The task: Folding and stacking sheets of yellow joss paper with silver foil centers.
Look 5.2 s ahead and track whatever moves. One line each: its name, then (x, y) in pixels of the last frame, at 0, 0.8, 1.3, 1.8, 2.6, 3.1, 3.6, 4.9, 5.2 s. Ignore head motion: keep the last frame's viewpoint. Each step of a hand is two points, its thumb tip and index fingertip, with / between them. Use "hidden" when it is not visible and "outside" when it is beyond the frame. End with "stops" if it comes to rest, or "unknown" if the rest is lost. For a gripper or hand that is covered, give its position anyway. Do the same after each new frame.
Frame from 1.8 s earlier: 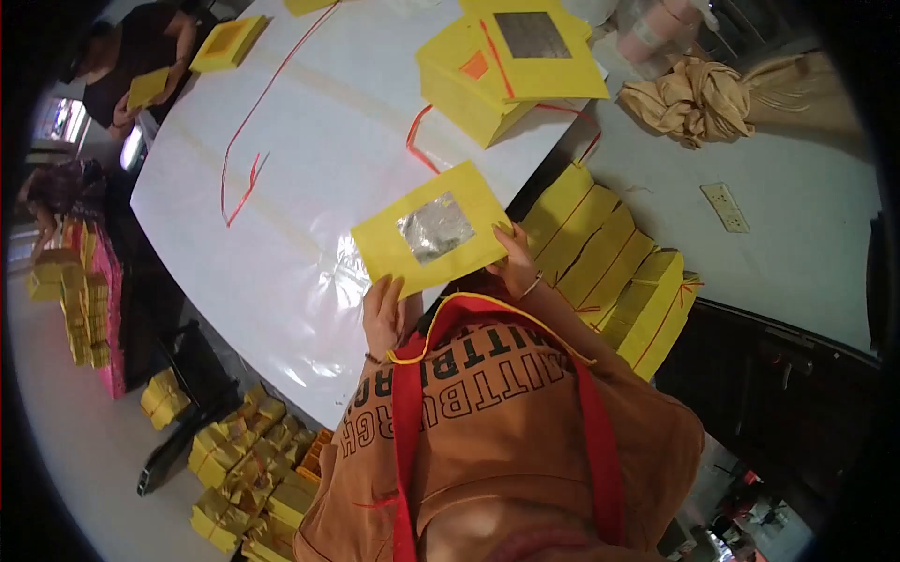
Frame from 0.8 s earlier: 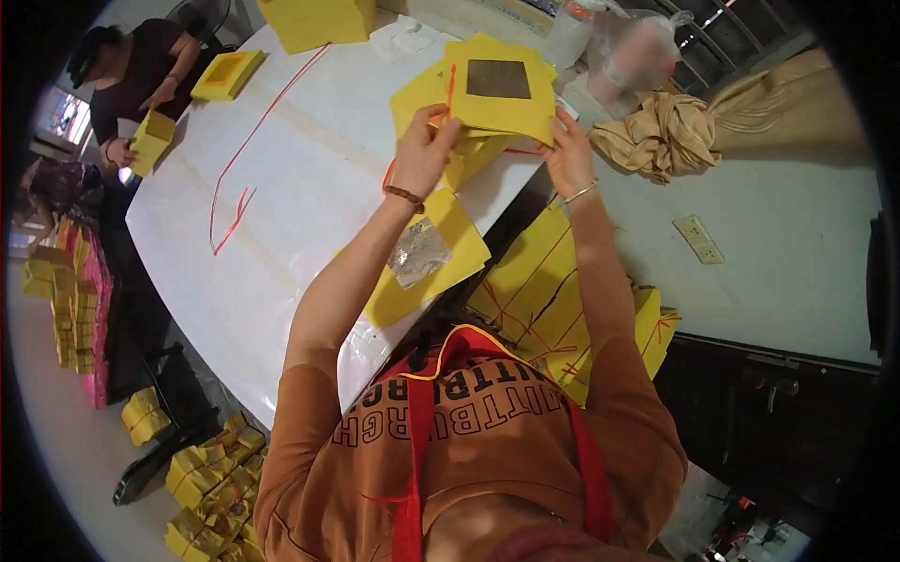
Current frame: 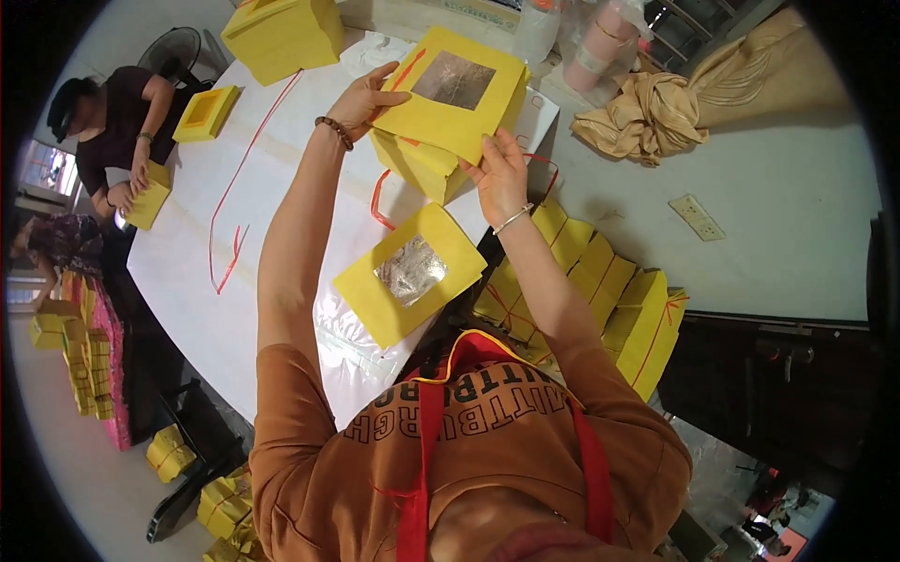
tall stack of yellow joss paper: (447, 115) (453, 126) (458, 116) (408, 72) (262, 326) (272, 321) (310, 334) (295, 340) (281, 333)
long red tying string: (215, 218) (215, 218) (215, 218) (215, 218) (215, 218) (215, 218) (215, 218) (157, 184) (117, 292)
left hand: (408, 93)/(402, 68) (375, 80)/(400, 101) unknown
right hand: (489, 138)/(486, 126) (501, 137)/(467, 153) (508, 123)/(474, 117) (482, 48)/(431, 43) (281, 353)/(261, 337) (294, 354)/(280, 343) (322, 361)/(311, 339) (322, 386)/(331, 357) (302, 368)/(312, 341)

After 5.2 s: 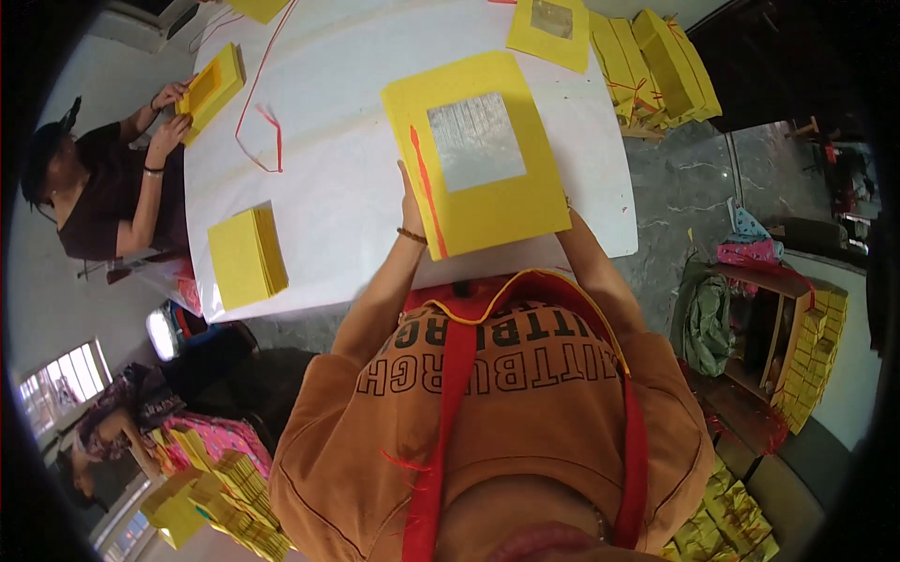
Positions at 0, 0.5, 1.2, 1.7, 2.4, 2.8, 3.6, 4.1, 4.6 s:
tall stack of yellow joss paper: (475, 155) (475, 153) (478, 156) (468, 169) (470, 182) stops
left hand: (400, 165)/(427, 158) (338, 108)/(374, 86) (352, 109)/(382, 89) (395, 146)/(427, 136) (415, 262)/(410, 206) (443, 277)/(442, 250) (414, 238)/(418, 238) stops
right hand: (537, 143)/(514, 132) (561, 68)/(524, 59) (550, 82)/(518, 73) (561, 145)/(534, 127) (551, 230)/(537, 175) (526, 257)/(511, 216) (533, 246)/(516, 198) (526, 257)/(514, 196) (540, 251)/(521, 190)

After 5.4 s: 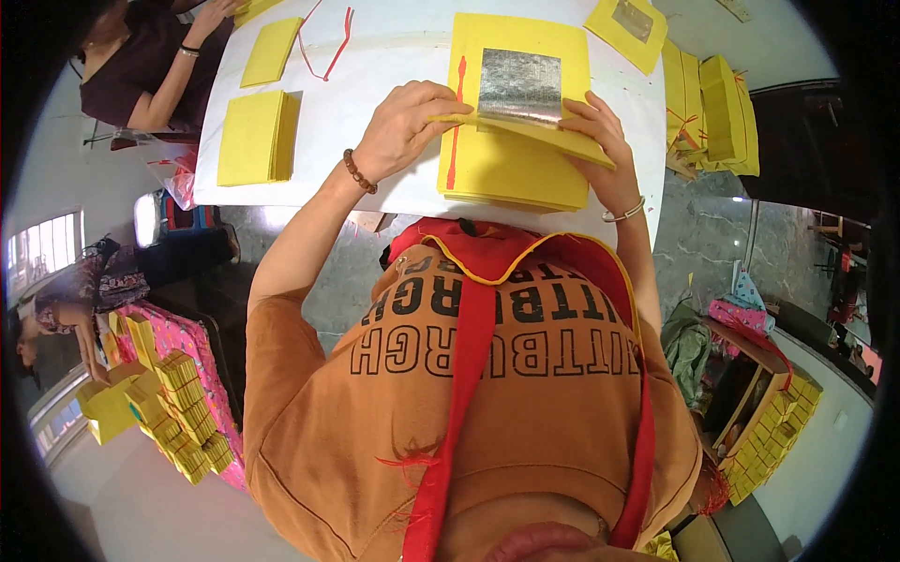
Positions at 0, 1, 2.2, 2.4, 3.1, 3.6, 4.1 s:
left hand: (449, 121)/(465, 108) (458, 112)/(465, 120) (458, 116)/(451, 88) (460, 115)/(457, 94) (539, 147)/(553, 98) (508, 145)/(543, 96) (513, 144)/(534, 100)
right hand: (569, 142)/(566, 124) (578, 138)/(584, 111) (570, 138)/(577, 114) (571, 137)/(577, 113) (568, 135)/(574, 116) (522, 195)/(510, 162) (510, 202)/(516, 155)

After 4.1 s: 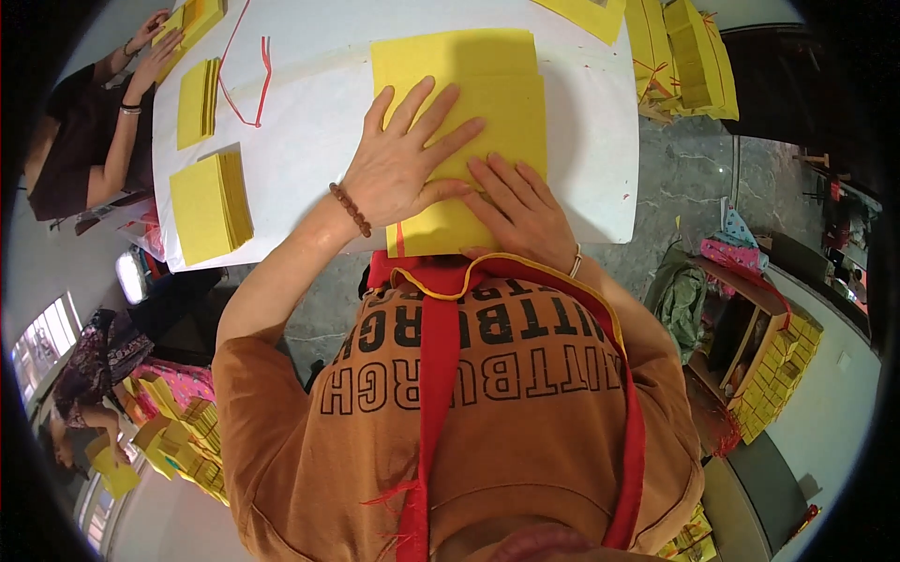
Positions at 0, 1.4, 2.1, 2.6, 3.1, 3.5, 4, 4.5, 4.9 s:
batch of yellow joss sheets with red line: (461, 140) (355, 38) (346, 30) (341, 37) stops
batch of yellow joss sheets with red line: hidden (461, 129) (461, 129) (459, 132) (458, 132) (458, 129) (460, 120) (465, 147) (471, 187)
left hand: (463, 176)/(478, 122) (351, 58)/(362, 32) (358, 48)/(356, 24) (411, 252)/(430, 217) (400, 201)/(402, 205) (396, 192)/(401, 198) (392, 192)/(402, 185) (380, 186)/(402, 167) (401, 236)/(409, 226)
right hand: (469, 242)/(468, 188) (522, 216)/(513, 168) (519, 207)/(506, 168) (514, 188)/(502, 168) (556, 207)/(511, 158) (539, 218)/(511, 156) (520, 175)/(513, 140) (534, 184)/(528, 157) (543, 229)/(531, 221)

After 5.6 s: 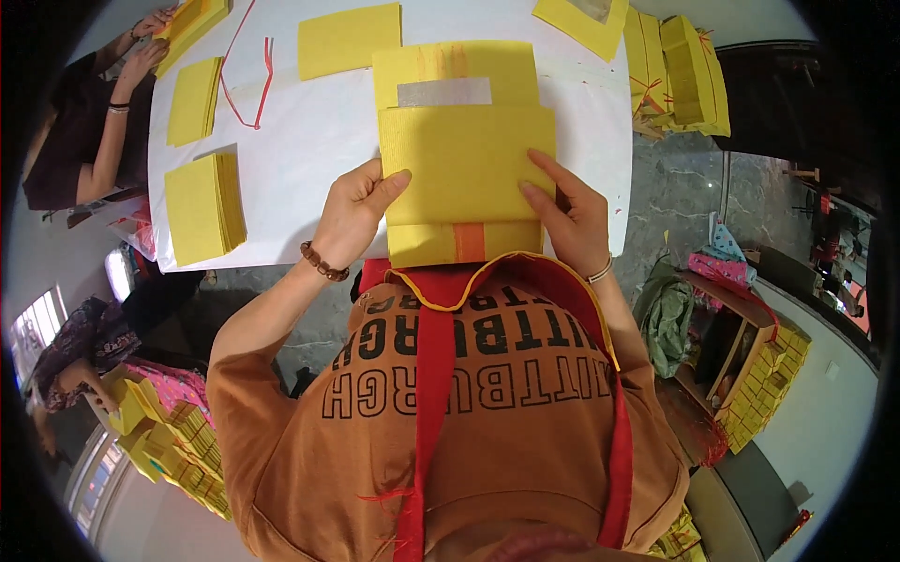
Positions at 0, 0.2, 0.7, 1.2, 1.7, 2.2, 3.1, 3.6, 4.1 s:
batch of yellow joss sheets with red line: (467, 164) (466, 164) (465, 165) (465, 164) (464, 161) (468, 156) (467, 159) (464, 162) (486, 117)
left hand: (404, 176)/(412, 179) (404, 175)/(413, 184) (404, 178)/(391, 159) (393, 176)/(373, 139) (499, 211)/(520, 148) (486, 212)/(512, 152) (460, 190)/(461, 126) (461, 220)/(465, 136) (449, 155)/(469, 103)
right hand: (526, 190)/(530, 157) (525, 188)/(529, 156) (525, 184)/(530, 154) (526, 181)/(529, 154) (525, 180)/(529, 153) (488, 252)/(486, 220) (467, 276)/(466, 212) (504, 263)/(501, 210) (600, 220)/(589, 145)

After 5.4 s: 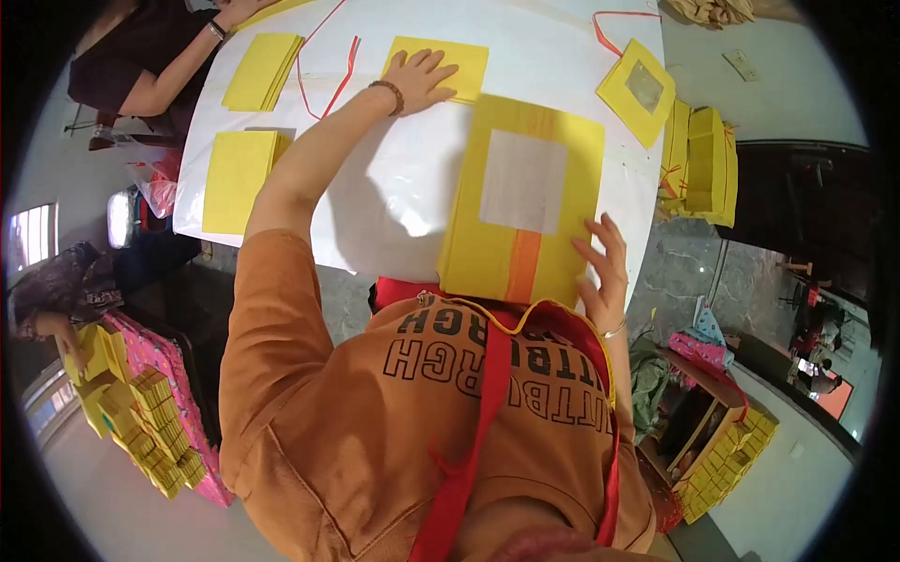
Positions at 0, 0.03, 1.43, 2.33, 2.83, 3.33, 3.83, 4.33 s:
batch of yellow joss sheets with red line: (436, 69) (435, 69) (445, 107) stops
left hand: (448, 94)/(453, 68) (447, 93)/(453, 68) (471, 284)/(491, 269) (471, 246)/(469, 243) (476, 237)/(469, 239) (468, 241)/(463, 245) (470, 246)/(465, 248) (482, 275)/(511, 259)
right hand: (573, 278)/(574, 241) (575, 277)/(576, 238) (597, 263)/(571, 210) (611, 260)/(558, 243) (605, 256)/(563, 233) (595, 258)/(568, 236) (557, 261)/(563, 239) (568, 244)/(565, 234)

